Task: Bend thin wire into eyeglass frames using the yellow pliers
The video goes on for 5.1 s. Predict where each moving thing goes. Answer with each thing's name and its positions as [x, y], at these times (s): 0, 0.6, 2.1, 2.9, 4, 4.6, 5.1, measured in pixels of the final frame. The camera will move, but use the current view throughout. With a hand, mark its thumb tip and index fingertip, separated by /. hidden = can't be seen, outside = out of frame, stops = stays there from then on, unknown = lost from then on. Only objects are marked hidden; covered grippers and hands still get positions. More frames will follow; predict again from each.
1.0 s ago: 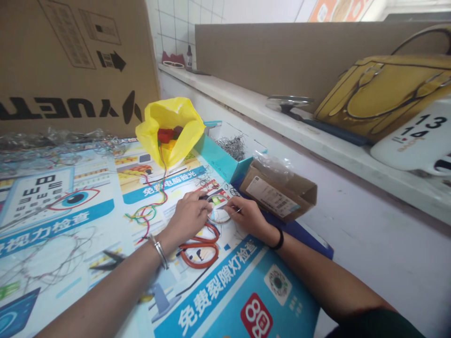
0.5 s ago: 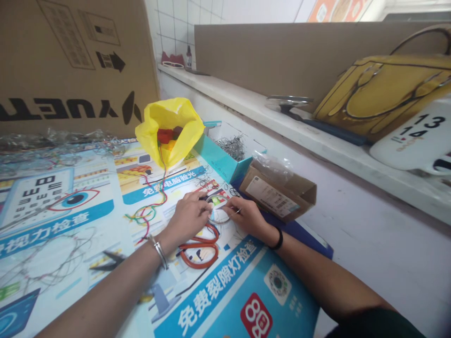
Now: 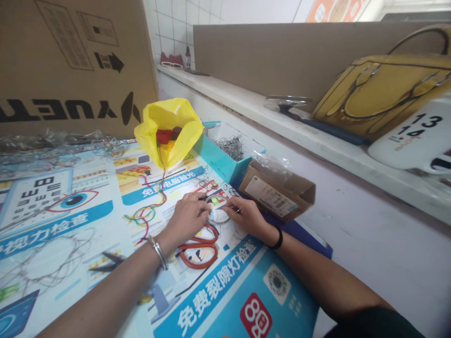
left hand: [208, 210]/[211, 212] [208, 210]/[210, 214] [208, 210]/[210, 213] [207, 210]/[209, 215] [207, 199]/[211, 198] [219, 201]/[219, 200] [224, 209]/[223, 205]
right hand: [225, 209]/[228, 213] [224, 209]/[227, 214] [224, 209]/[226, 214] [223, 210]/[225, 214] [222, 207]/[222, 211] [232, 201]/[230, 206] [231, 205]/[230, 210]

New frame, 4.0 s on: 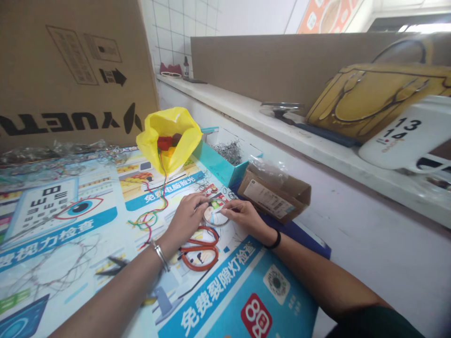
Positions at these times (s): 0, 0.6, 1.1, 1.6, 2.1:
left hand: [207, 203]/[211, 202] [218, 205]/[218, 204] [223, 213]/[222, 209] [209, 196]/[207, 198] [184, 183]/[184, 186]
right hand: [222, 211]/[222, 214] [230, 205]/[228, 209] [230, 209]/[229, 213] [232, 196]/[227, 205] [212, 178]/[210, 197]

